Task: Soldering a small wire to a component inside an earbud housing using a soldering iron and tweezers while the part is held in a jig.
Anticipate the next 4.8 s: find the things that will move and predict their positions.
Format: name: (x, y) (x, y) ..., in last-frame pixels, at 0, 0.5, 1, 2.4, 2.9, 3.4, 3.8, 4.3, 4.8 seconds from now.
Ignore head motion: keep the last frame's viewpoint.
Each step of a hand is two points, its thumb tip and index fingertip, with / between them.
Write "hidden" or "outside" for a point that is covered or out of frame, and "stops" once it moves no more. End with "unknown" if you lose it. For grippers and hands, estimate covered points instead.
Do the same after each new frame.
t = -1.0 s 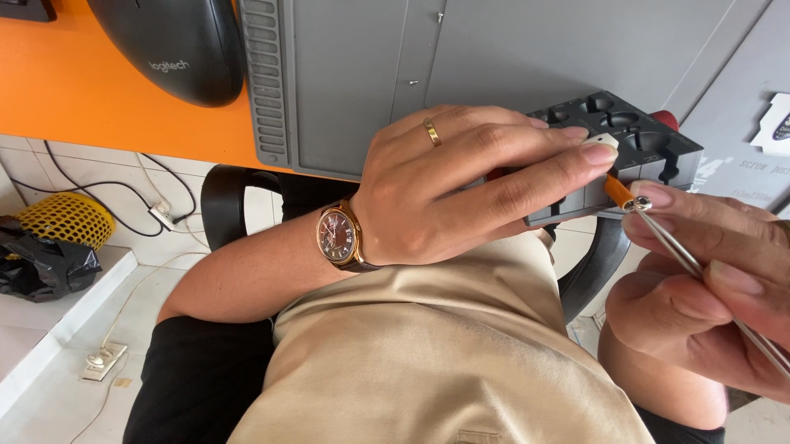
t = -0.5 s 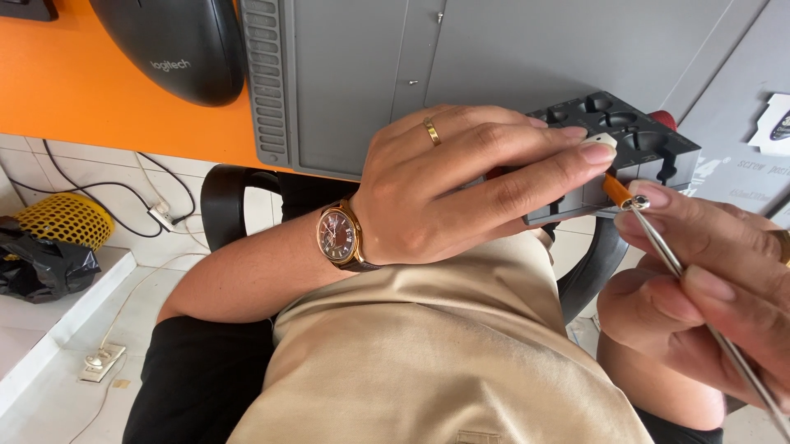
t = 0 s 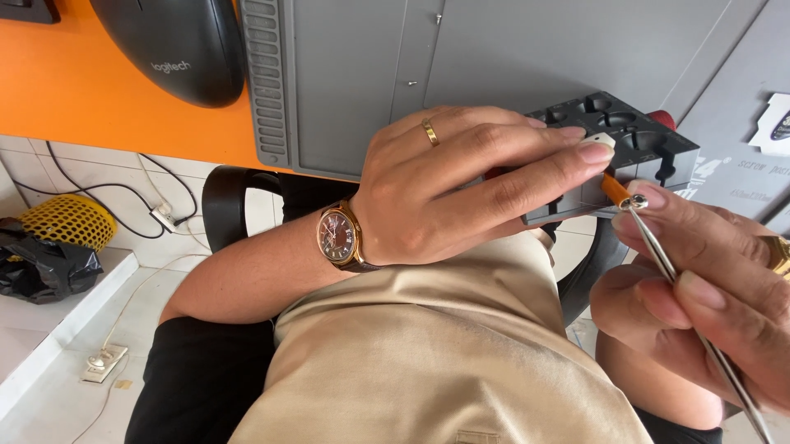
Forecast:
metal tweezers: (700, 326) (702, 320) (717, 304) (715, 296) (721, 318) (713, 308) (718, 304) stops
right hand: (669, 266)/(698, 265) (682, 271)/(705, 271) (707, 270)/(723, 268) (742, 252)/(651, 218) (652, 295)/(685, 286) (661, 276)/(703, 269) (677, 282)/(718, 277) (682, 269)/(707, 267) (689, 278)/(717, 266)

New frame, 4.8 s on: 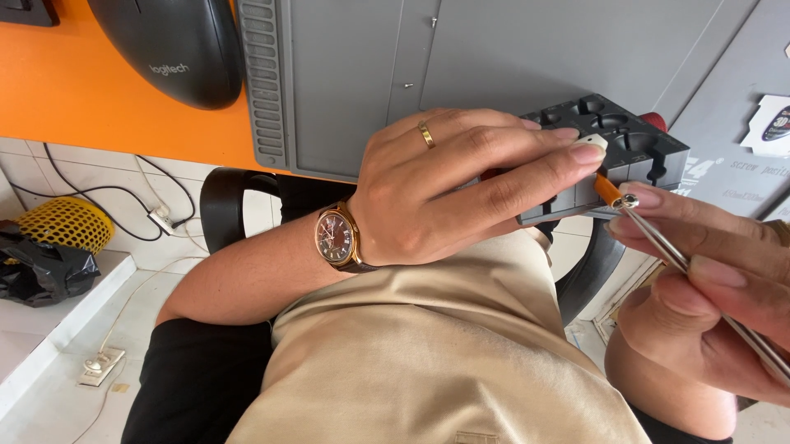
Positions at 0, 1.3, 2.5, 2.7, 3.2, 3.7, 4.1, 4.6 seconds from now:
metal tweezers: (711, 297) (727, 277) (717, 279) (648, 329) (709, 309) (746, 266) (718, 378) hidden
left hand: (564, 166)/(588, 154) (535, 162)/(591, 158) (528, 177)/(592, 157) (534, 167)/(585, 163) (530, 162)/(586, 164) (579, 240)/(589, 155) (559, 360)/(553, 348) (436, 362)/(414, 324)
right hand: (681, 277)/(708, 265) (726, 257)/(669, 227) (683, 278)/(650, 204) (619, 284)/(630, 294) (690, 312)/(696, 292) outside/(674, 267) (653, 374)/(653, 334) (721, 221)/(712, 213)

